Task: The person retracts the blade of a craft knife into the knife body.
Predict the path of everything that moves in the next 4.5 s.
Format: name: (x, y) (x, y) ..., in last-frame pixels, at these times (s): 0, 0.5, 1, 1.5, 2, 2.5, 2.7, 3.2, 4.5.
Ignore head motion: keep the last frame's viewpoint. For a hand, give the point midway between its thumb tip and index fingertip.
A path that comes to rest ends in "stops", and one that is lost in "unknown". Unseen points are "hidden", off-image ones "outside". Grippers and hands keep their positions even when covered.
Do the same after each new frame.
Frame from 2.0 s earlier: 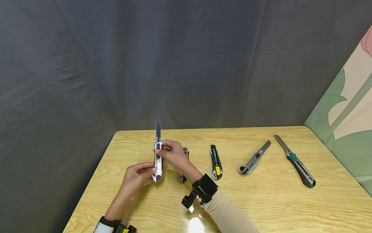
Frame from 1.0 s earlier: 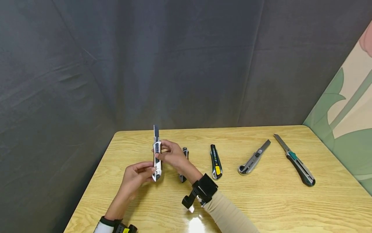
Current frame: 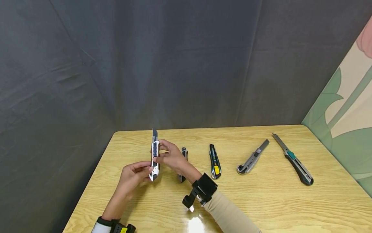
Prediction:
black and silver craft knife: (155, 158) (156, 158) (157, 158) (156, 158) (155, 158) (156, 158) (156, 158) (156, 156) (157, 165)
right hand: (157, 153) (158, 151) (159, 151) (158, 152) (159, 152) (159, 154) (160, 154) (157, 154) (171, 158)

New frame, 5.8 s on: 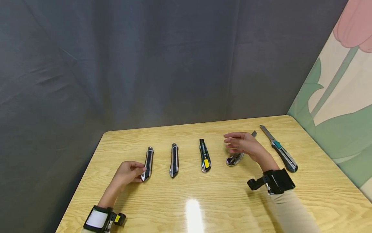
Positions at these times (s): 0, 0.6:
right hand: (231, 138) (246, 139)

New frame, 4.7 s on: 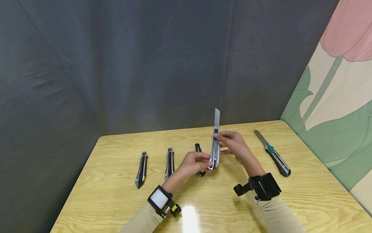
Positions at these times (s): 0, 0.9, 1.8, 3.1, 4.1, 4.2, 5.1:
silver metal craft knife: (215, 149) (205, 147) (200, 148) (197, 149) (194, 147) stops
left hand: (217, 161) (208, 158) (203, 158) (200, 159) (196, 159) stops
right hand: (219, 135) (208, 132) (202, 134) (199, 138) (196, 139) stops

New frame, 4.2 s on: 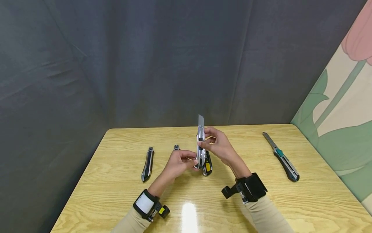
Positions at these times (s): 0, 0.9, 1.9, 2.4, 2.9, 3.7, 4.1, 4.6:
left hand: (202, 159) (201, 159) (200, 158) (200, 158) (198, 157) stops
right hand: (204, 139) (202, 141) (201, 143) (200, 142) (199, 143) (196, 146) stops

